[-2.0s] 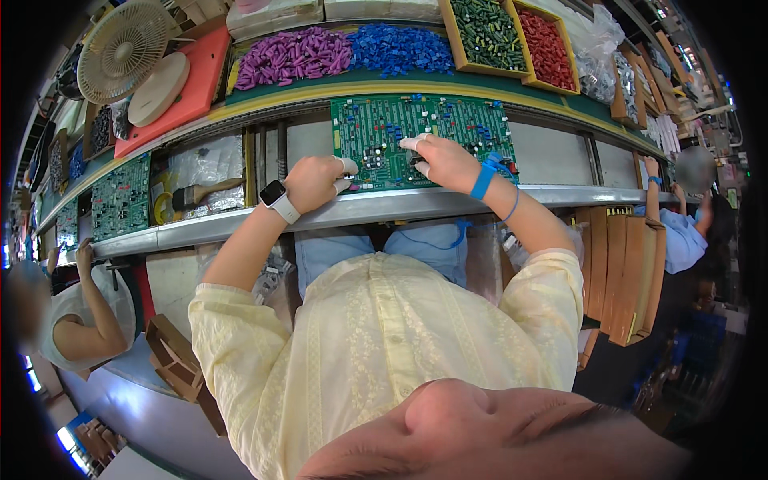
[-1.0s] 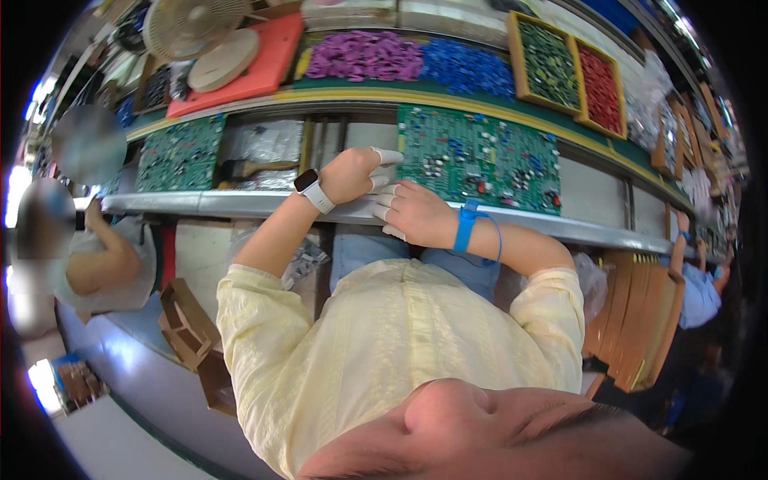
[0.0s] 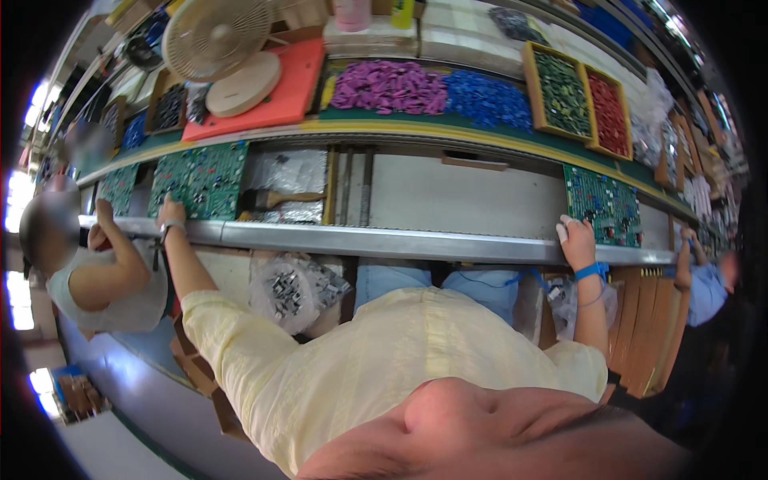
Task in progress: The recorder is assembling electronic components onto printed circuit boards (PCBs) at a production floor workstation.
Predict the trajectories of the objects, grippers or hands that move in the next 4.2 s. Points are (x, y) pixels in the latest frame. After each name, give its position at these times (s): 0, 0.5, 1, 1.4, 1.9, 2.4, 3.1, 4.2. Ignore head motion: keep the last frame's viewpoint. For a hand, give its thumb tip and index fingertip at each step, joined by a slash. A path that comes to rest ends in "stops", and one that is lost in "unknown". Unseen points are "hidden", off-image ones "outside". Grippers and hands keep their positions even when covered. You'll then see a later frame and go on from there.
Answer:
green circuit board: (604, 206) (647, 220) (683, 225) stops
green circuit board: (199, 180) (220, 176) (259, 174) (313, 175) (395, 179) (409, 179) stops
left hand: (177, 203)/(169, 193) (188, 200)/(182, 186) (213, 197)/(212, 185) (260, 198)/(261, 183) (343, 198)/(346, 188) (468, 127)/(470, 121) (457, 124)/(465, 120) (430, 172)/(429, 169)
right hand: (560, 226)/(563, 218) (608, 221)/(610, 219) (505, 133)/(500, 124) (489, 126)/(486, 118) (492, 127)/(492, 120) (498, 127)/(493, 119) (445, 174)/(440, 170) (486, 125)/(488, 122)

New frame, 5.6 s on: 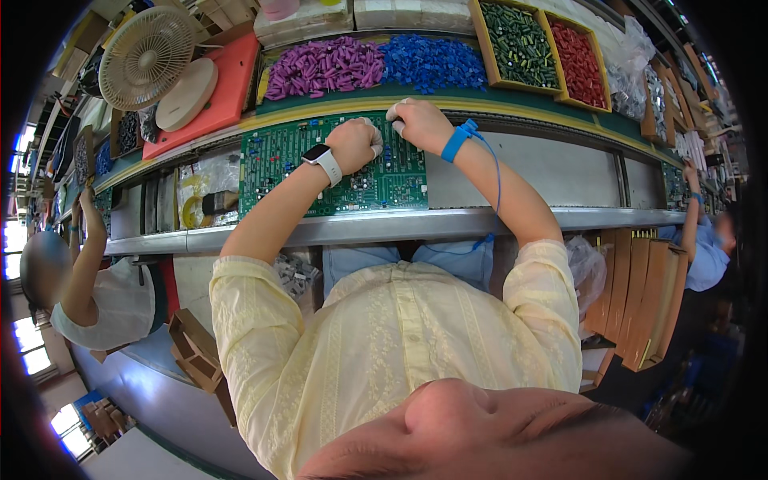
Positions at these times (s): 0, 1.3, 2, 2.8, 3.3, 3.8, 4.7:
purple capacitor: hidden hidden (338, 164) (342, 205) (347, 204) hidden hidden
left hand: (378, 149)/(375, 148) (320, 97)/(323, 87) (337, 168)/(336, 157) (336, 207)/(339, 200) (339, 209)/(342, 203) (344, 212)/(348, 205) (349, 219)/(353, 195)
right hand: (398, 124)/(392, 118) (386, 141)/(380, 138) (483, 73)/(477, 64) (571, 88)/(571, 78) (567, 82)/(574, 76) (576, 79)/(577, 73) (436, 194)/(433, 187)

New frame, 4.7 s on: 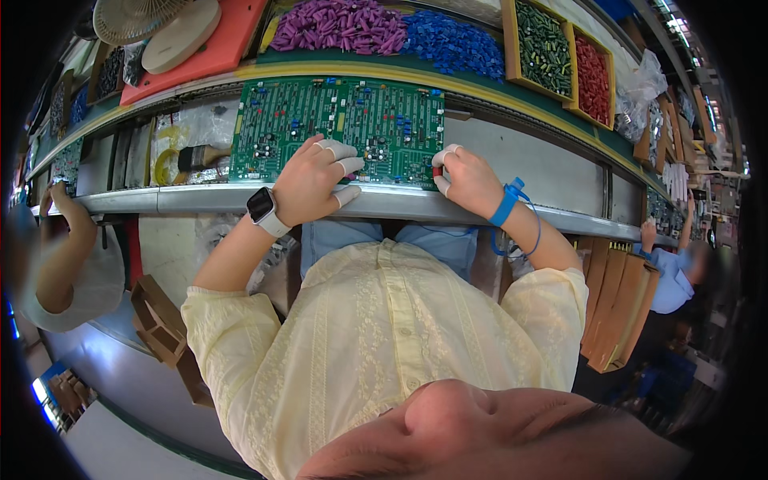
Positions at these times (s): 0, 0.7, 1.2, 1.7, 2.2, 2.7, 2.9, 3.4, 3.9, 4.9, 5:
dark green capacitor: hidden hidden hidden hidden hidden (388, 125) (361, 136) (371, 142) hidden hidden hidden
left hand: (349, 190)/(359, 164) (354, 189)/(361, 166) (355, 187)/(365, 165) (362, 178)/(370, 156) (411, 143)/(418, 122) (381, 139)/(389, 114) (357, 143)/(361, 132) (371, 147)/(372, 138) (375, 147)/(379, 141) (210, 243)/(209, 240) (221, 242)/(220, 242)
right hand: (442, 176)/(440, 168) (444, 173)/(435, 162) (477, 113)/(475, 100) (534, 56)/(538, 48) (508, 66)/(496, 63) (405, 128)/(391, 125) (409, 131)/(393, 122) (412, 133)/(400, 123) (402, 138)/(396, 131) (407, 144)/(400, 132) (445, 152)/(442, 136)

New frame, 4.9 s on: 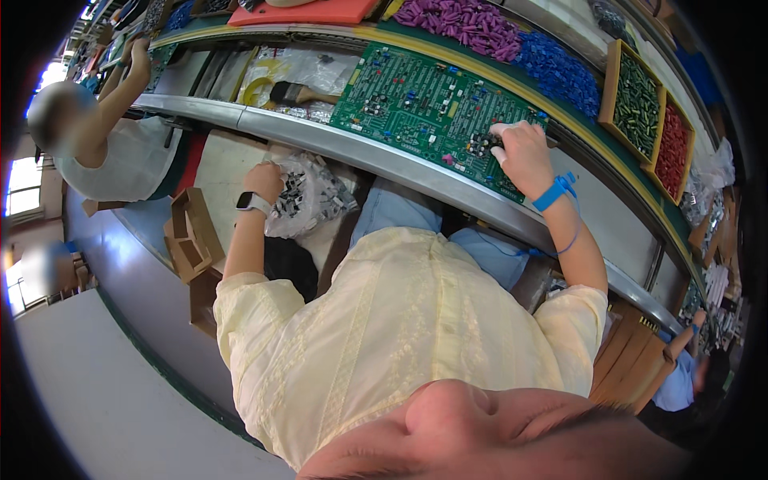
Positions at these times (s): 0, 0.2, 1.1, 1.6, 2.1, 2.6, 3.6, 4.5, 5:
black and silver component: hidden hidden hidden hidden hidden hidden (561, 203) (514, 165) (512, 166)
black and silver component: hidden hidden hidden hidden hidden hidden hidden (447, 117) (454, 136)
left hand: (275, 178)/(275, 175) (285, 181)/(284, 182) (283, 170)/(280, 170) (292, 174)/(291, 177) (283, 185)/(281, 181) (300, 162)/(300, 155) (400, 149)/(399, 142) (448, 124)/(446, 114) (452, 135)/(456, 132)
right hand: (499, 149)/(496, 136) (531, 168)/(533, 152) (575, 321)/(578, 320) (606, 306)/(607, 305) (592, 322)/(595, 324) (622, 312)/(625, 314) (558, 207)/(562, 188) (519, 173)/(515, 150) (514, 178)/(510, 156)

